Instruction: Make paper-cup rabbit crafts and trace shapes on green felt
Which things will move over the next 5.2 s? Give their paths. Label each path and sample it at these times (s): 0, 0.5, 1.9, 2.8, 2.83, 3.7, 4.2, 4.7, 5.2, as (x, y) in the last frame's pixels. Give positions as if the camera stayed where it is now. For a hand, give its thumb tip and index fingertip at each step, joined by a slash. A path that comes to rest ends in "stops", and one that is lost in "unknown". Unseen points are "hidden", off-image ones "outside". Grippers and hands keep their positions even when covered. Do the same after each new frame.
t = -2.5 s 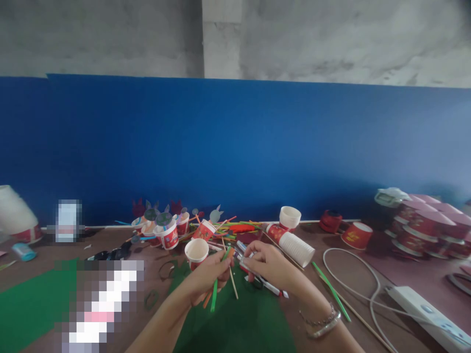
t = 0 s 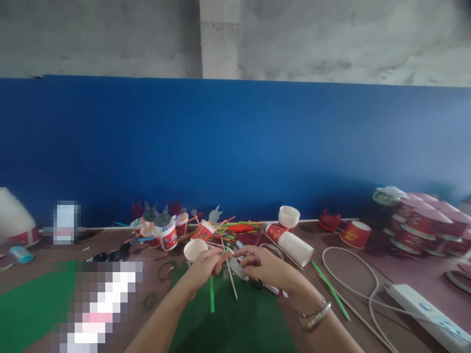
green and orange straws: (213, 286) (214, 295) (191, 300) (219, 277) (222, 277) (231, 276) (237, 276) (238, 266) (240, 264)
small roll of tape: (235, 266) (228, 270) (227, 278) (223, 273) stops
black-handled scissors: (255, 281) (252, 272) (249, 271) (253, 270) (253, 272) (254, 287) stops
left hand: (228, 253)/(231, 262) (225, 259)/(224, 260) (222, 264)/(227, 265) (226, 251)/(225, 253) (227, 252)/(226, 254) (232, 257)/(230, 260) (233, 258)/(235, 253) (231, 251)/(236, 250) (238, 260)/(239, 272)
right hand: (242, 271)/(234, 258) (263, 276)/(255, 262) (264, 279)/(244, 271) (262, 273)/(255, 261) (264, 275)/(256, 263) (236, 256)/(226, 260) (240, 242)/(238, 249) (246, 239)/(244, 243) (236, 250)/(236, 257)

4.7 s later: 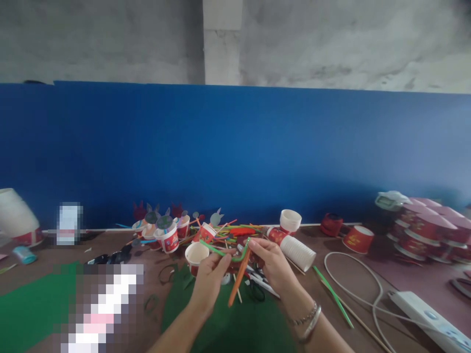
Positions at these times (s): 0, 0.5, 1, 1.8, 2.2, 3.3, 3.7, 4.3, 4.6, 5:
red and white paper cup: (196, 257) (196, 257) (196, 257) (196, 257) (196, 257) (196, 257) (196, 257) (199, 260) (215, 278) (212, 279)
green and orange straws: (239, 270) (241, 267) (220, 253) (236, 273) (233, 273) (234, 275) (235, 278) (250, 243) (239, 265) (233, 267)
left hand: (232, 255)/(238, 254) (240, 263)/(241, 275) (225, 246)/(227, 249) (243, 268)/(243, 273) (235, 256)/(238, 269) (244, 270)/(250, 281) (242, 275)/(245, 289) (205, 269)/(193, 253) (220, 278)/(211, 258) (217, 285)/(210, 260)
right hand: (248, 242)/(245, 247) (237, 253)/(237, 260) (235, 274)/(236, 276) (238, 258)/(240, 266) (236, 265)/(239, 275) (233, 265)/(233, 269) (231, 265)/(237, 273) (250, 240)/(253, 247) (229, 267)/(223, 266) (226, 270)/(219, 269)

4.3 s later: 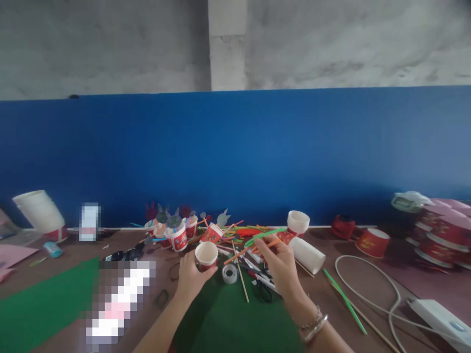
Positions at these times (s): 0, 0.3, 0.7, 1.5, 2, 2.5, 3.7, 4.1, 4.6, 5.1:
red and white paper cup: (206, 258) (221, 274) (219, 275) (217, 279) (222, 280) (229, 281) (231, 287) stops
green and orange straws: (255, 243) (244, 264) (239, 266) (230, 269) (230, 255) (234, 264) (248, 294) (241, 289) (232, 283) (225, 277)
left hand: (212, 268)/(201, 252) (227, 278)/(218, 257) (224, 284)/(217, 260) (230, 293)/(224, 267) (233, 293)/(230, 269) (239, 310)/(238, 270) (234, 303)/(237, 272) (232, 301)/(235, 272) (234, 300)/(234, 272) (234, 298)/(233, 269)
right hand: (255, 240)/(258, 247) (235, 265)/(229, 265) (232, 269)/(225, 268) (224, 277)/(223, 284) (231, 270)/(228, 258) (252, 242)/(242, 240) (241, 278)/(237, 286) (243, 277)/(239, 285) (240, 276)/(242, 288) (243, 278)/(235, 288)

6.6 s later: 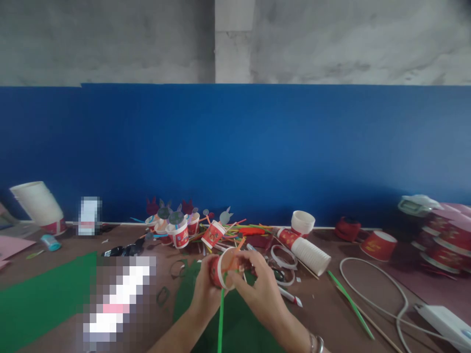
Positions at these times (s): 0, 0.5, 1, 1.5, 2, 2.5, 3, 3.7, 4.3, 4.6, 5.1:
red and white paper cup: (224, 269) (236, 282) (231, 274) (232, 276) (236, 283) stops
green and orange straws: (223, 299) (243, 300) (241, 293) (239, 293) (254, 320) (257, 322) (259, 321) (260, 320) (260, 321) (266, 330) (260, 322)
left hand: (230, 276)/(217, 257) (244, 306)/(239, 270) (236, 294)/(233, 261) (239, 298)/(234, 261) (235, 300)/(235, 270) (235, 299)/(236, 269) (233, 302)/(238, 270) (232, 299)/(236, 267) (232, 301)/(237, 266) (233, 301)/(237, 267) (236, 301)/(238, 272)
right hand: (236, 270)/(235, 259) (242, 254)/(237, 251) (237, 257)/(234, 268) (241, 262)/(229, 263) (236, 271)/(239, 284) (242, 269)/(240, 284) (243, 270)/(242, 285) (242, 267)/(236, 280) (241, 270)/(233, 278) (242, 267)/(236, 275) (244, 267)/(238, 278)

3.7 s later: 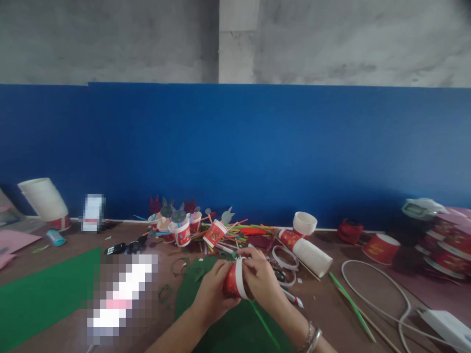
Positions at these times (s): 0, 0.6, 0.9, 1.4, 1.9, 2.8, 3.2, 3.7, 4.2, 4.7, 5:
red and white paper cup: (236, 279) (237, 280) (237, 280) (239, 282) (243, 286) (231, 275) (237, 279) (237, 278) (241, 284) (236, 283) (237, 285)
green and orange straws: (261, 320) (261, 321) (267, 329) (261, 321) (246, 302) (226, 278) (228, 271) (229, 266) (241, 271) (231, 274) (231, 275)
left hand: (233, 298)/(238, 266) (233, 300)/(239, 266) (234, 300)/(239, 267) (238, 300)/(240, 272) (247, 314)/(242, 274) (242, 293)/(238, 267) (243, 306)/(244, 285) (247, 304)/(243, 269) (249, 311)/(245, 277) (250, 304)/(245, 278) (250, 308)/(247, 282)

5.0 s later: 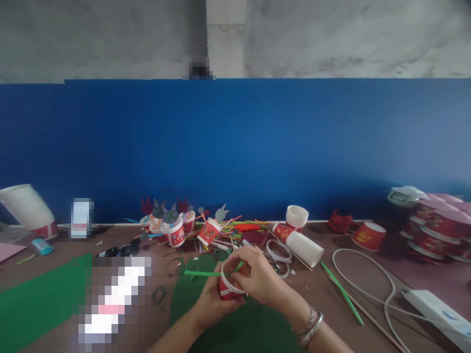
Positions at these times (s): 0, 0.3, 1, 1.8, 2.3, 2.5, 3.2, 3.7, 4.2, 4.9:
red and white paper cup: (231, 281) (231, 281) (230, 274) (228, 274) (235, 281) (242, 283) (232, 283) (236, 290) (247, 312) (244, 304)
green and orange straws: (224, 272) (224, 270) (228, 265) (227, 257) (233, 257) (238, 258) (238, 258) (239, 261) (250, 288) hidden
left hand: (244, 302)/(240, 277) (245, 303)/(240, 275) (240, 293)/(233, 270) (233, 283)/(234, 267) (224, 249)/(230, 249) (235, 252)/(240, 260) (235, 251)/(242, 252) (241, 264)/(242, 268) (251, 287)/(242, 297) (241, 280)/(239, 290)
right hand: (240, 277)/(228, 271) (238, 273)/(229, 260) (239, 258)/(235, 254) (237, 248)/(239, 264) (240, 248)/(246, 263) (243, 249)/(249, 264) (243, 264)/(242, 279) (241, 258)/(249, 278) (247, 278)/(268, 304) (240, 268)/(246, 290)

